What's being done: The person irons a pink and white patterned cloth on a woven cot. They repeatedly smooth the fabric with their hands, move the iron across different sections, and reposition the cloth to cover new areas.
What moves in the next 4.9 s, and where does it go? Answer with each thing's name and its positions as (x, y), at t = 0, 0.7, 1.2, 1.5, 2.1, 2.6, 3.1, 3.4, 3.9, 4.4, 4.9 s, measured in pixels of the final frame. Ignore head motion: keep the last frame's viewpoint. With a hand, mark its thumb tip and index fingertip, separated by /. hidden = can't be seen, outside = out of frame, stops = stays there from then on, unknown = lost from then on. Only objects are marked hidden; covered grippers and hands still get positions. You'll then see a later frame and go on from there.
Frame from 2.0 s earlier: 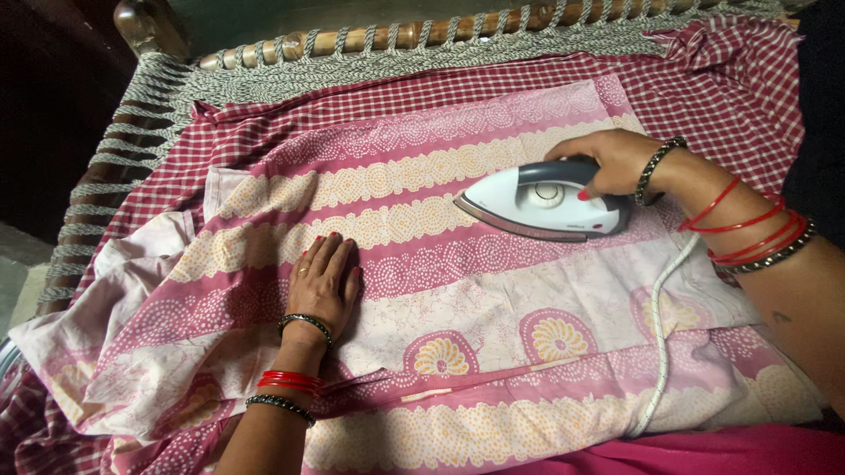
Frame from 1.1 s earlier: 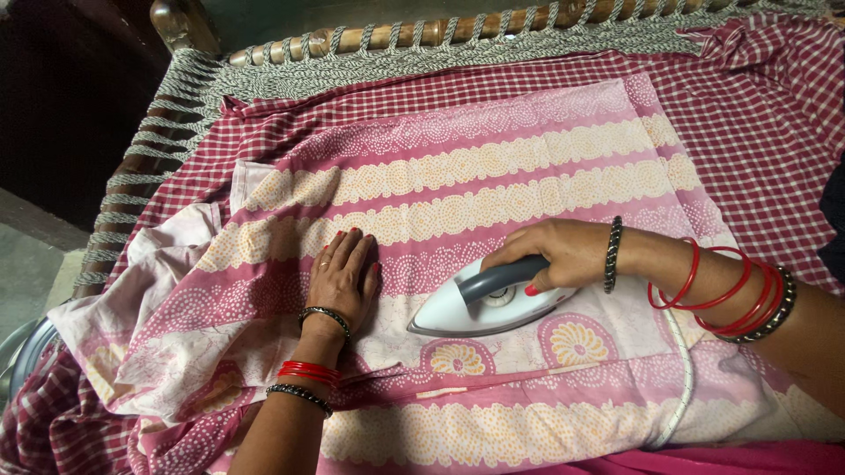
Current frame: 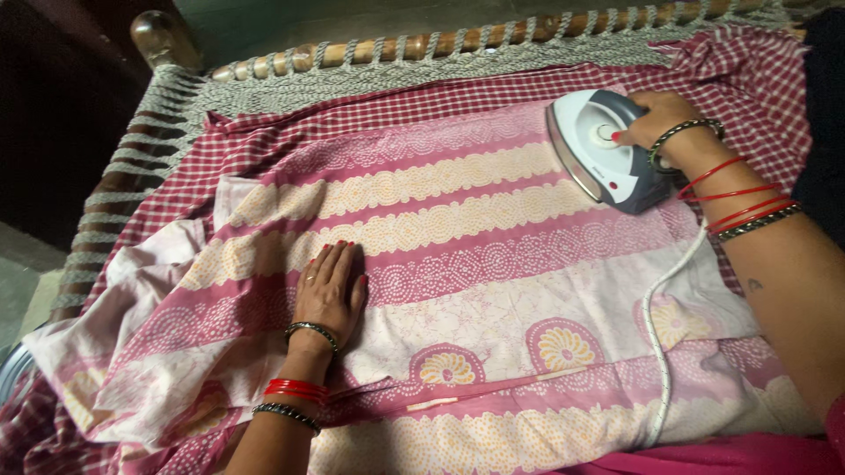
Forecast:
white and grey electric iron: (607, 149) (651, 156) (548, 158) (469, 168) (400, 186) (402, 269) (420, 270) (433, 197) (467, 169) (474, 262) (469, 209)
left hand: (362, 279)/(350, 243) (358, 279)/(349, 245) (357, 281)/(347, 247) (358, 281)/(347, 248) (358, 280)/(335, 246) (286, 276)/(256, 234) (289, 275)/(264, 238) (356, 283)/(343, 247) (366, 285)/(350, 250) stops
right hand: (614, 142)/(622, 109) (658, 144)/(665, 122) (545, 144)/(546, 122) (460, 156)/(461, 131) (392, 181)/(388, 149) (427, 272)/(383, 242) (452, 270)/(403, 242) (446, 195)/(421, 157) (468, 164)/(459, 129) (492, 260)/(461, 222) (473, 200)/(460, 167)

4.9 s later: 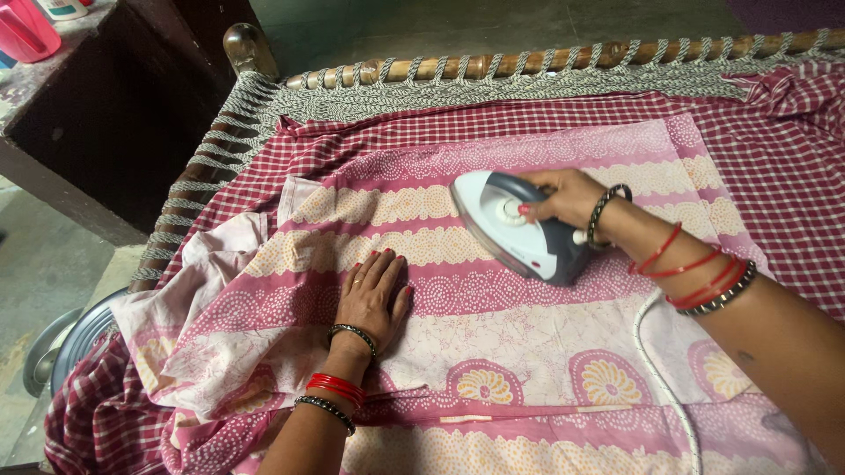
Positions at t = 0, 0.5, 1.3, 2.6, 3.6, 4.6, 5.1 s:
white and grey electric iron: (519, 226) (607, 175) (701, 209) (569, 193) (481, 334) (439, 257) (450, 323)
left hand: (406, 290)/(397, 256) (406, 289)/(397, 255) (404, 290)/(396, 256) (402, 289)/(395, 253) (372, 267)/(360, 235) (335, 263)/(317, 235) (333, 262)/(324, 238)
right hand: (524, 218)/(513, 184) (608, 156)/(609, 132) (724, 191)/(709, 169) (571, 179)/(563, 155) (504, 340)/(459, 304) (445, 254)/(422, 219) (462, 327)/(425, 293)

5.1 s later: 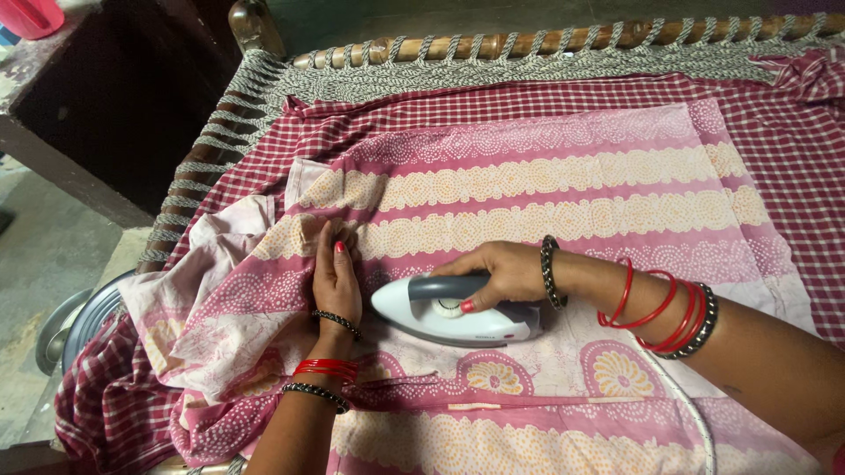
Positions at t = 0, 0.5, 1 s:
white and grey electric iron: (457, 310) (531, 189) (695, 160)
left hand: (339, 246)/(330, 221) (406, 269)/(394, 231) (407, 275)/(410, 240)
right hand: (469, 314)/(432, 279) (538, 179)/(525, 146) (704, 135)/(703, 121)

